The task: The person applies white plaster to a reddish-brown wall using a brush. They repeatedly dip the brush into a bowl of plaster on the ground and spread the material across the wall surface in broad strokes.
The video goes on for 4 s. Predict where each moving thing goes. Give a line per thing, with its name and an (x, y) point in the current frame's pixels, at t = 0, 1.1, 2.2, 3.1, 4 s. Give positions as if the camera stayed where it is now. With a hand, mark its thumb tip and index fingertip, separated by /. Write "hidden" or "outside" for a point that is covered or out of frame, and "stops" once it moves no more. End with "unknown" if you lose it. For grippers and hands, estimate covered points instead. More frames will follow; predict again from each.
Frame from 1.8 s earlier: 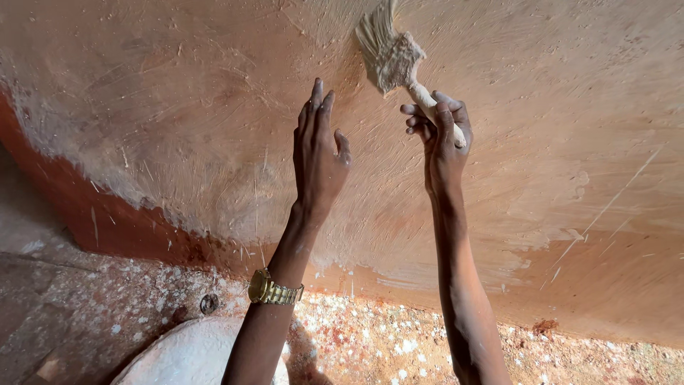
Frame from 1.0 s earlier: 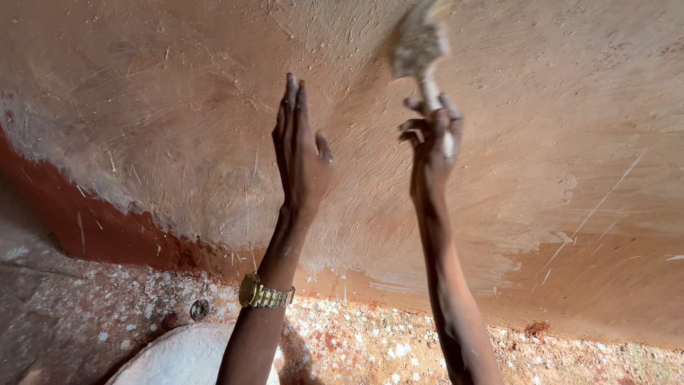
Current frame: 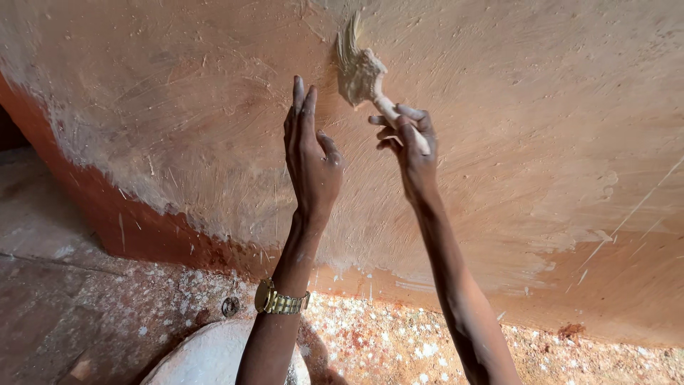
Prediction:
plaster-caked paintbrush: (372, 88) (447, 59) (405, 72) (398, 75) (345, 92)
left hand: (316, 135)/(309, 86) (321, 140)/(323, 95) (303, 143)/(302, 93) (306, 147)/(300, 93) (293, 97)/(256, 35)
right hand: (406, 116)/(398, 107) (465, 109)/(459, 100) (427, 115)/(421, 113) (424, 117)/(415, 113) (380, 98)/(372, 98)

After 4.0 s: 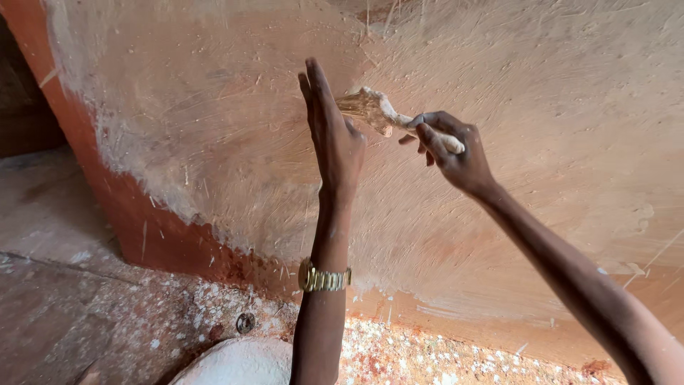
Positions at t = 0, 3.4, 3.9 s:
plaster-caked paintbrush: (389, 115) hidden (505, 96)
left hand: (336, 118)/(313, 59) (363, 130)/(347, 89) (377, 142)/(379, 96)
right hand: (424, 123)/(414, 123) (527, 99)/(514, 62) (529, 146)/(508, 113)

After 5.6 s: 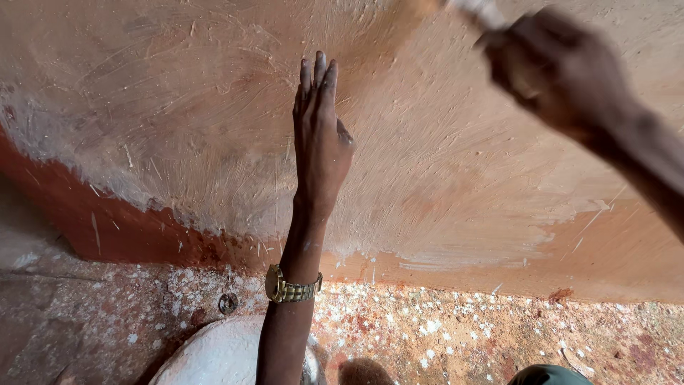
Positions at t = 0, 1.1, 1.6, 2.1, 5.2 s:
plaster-caked paintbrush: (476, 11) (431, 27) (364, 152) (438, 48) (415, 141)
left hand: (332, 120)/(331, 61) (314, 116)/(305, 59) (325, 125)/(311, 59) (323, 126)/(329, 67) (352, 145)/(365, 84)
right hand: (479, 76)/(477, 61) (423, 68)/(430, 62) (393, 179)/(380, 166) (423, 96)/(438, 79) (435, 186)/(435, 182)

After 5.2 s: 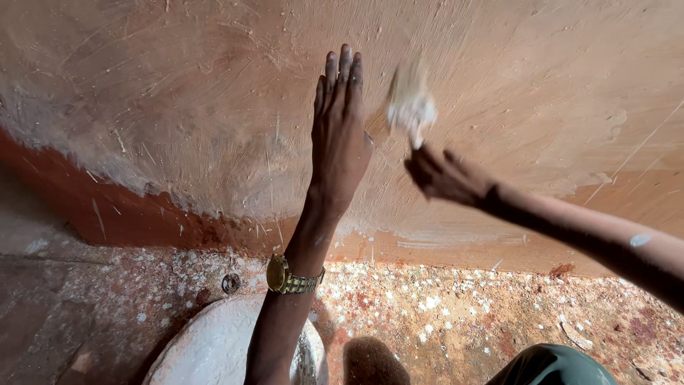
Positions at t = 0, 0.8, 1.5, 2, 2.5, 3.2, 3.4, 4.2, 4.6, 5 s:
plaster-caked paintbrush: (413, 115) (561, 24) (491, 149) (466, 194) hidden hidden hidden (409, 248) (313, 313) (290, 359)
left hand: (345, 121)/(353, 55) (433, 145)/(420, 58) (406, 119)/(438, 54) (409, 115)/(448, 51) (432, 127)/(452, 57) (426, 128)/(444, 61) (418, 126)/(437, 59) (390, 175)/(407, 138) (254, 310)/(254, 300) (222, 377)/(229, 357)
right hand: (434, 162)/(433, 157) (533, 77)/(546, 41) unknown

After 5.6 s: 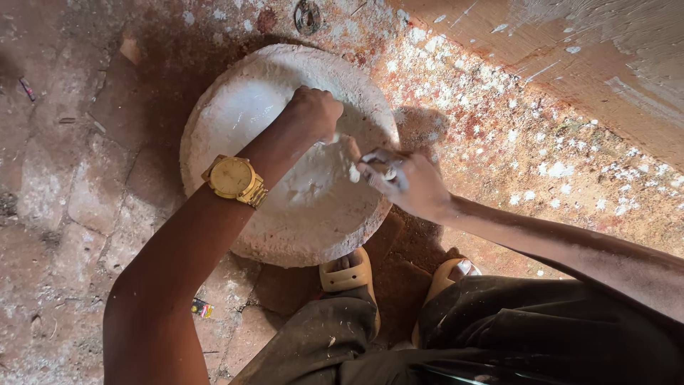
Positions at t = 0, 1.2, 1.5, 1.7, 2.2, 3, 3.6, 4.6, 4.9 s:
plaster-caked paintbrush: (357, 163) hidden hidden outside outside outside hidden outside outside

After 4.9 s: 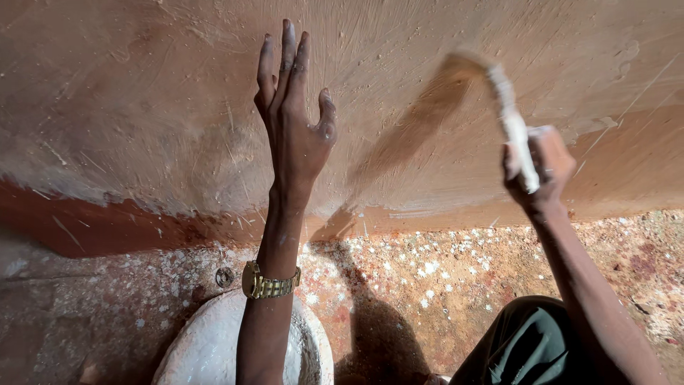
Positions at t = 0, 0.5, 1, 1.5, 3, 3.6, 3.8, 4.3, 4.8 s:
plaster-caked paintbrush: (508, 112) (410, 170) (554, 98) (539, 93) (427, 90) (380, 123) (527, 53) (356, 131) (499, 47)
left hand: (321, 97)/(303, 39) (332, 91)/(322, 32) (342, 91)/(335, 34) (337, 90)/(328, 36) (309, 78)/(298, 28) (310, 75)/(295, 24) (309, 78)/(296, 28) (305, 81)/(291, 29) (304, 90)/(289, 37)
right hand: (503, 148)/(517, 144) (436, 205)/(442, 190) (533, 141)/(543, 144) (529, 143)/(531, 138) (442, 138)/(447, 128) (415, 164)/(418, 140) (507, 106)/(518, 103) (389, 167)/(391, 146) (487, 103)/(495, 97)

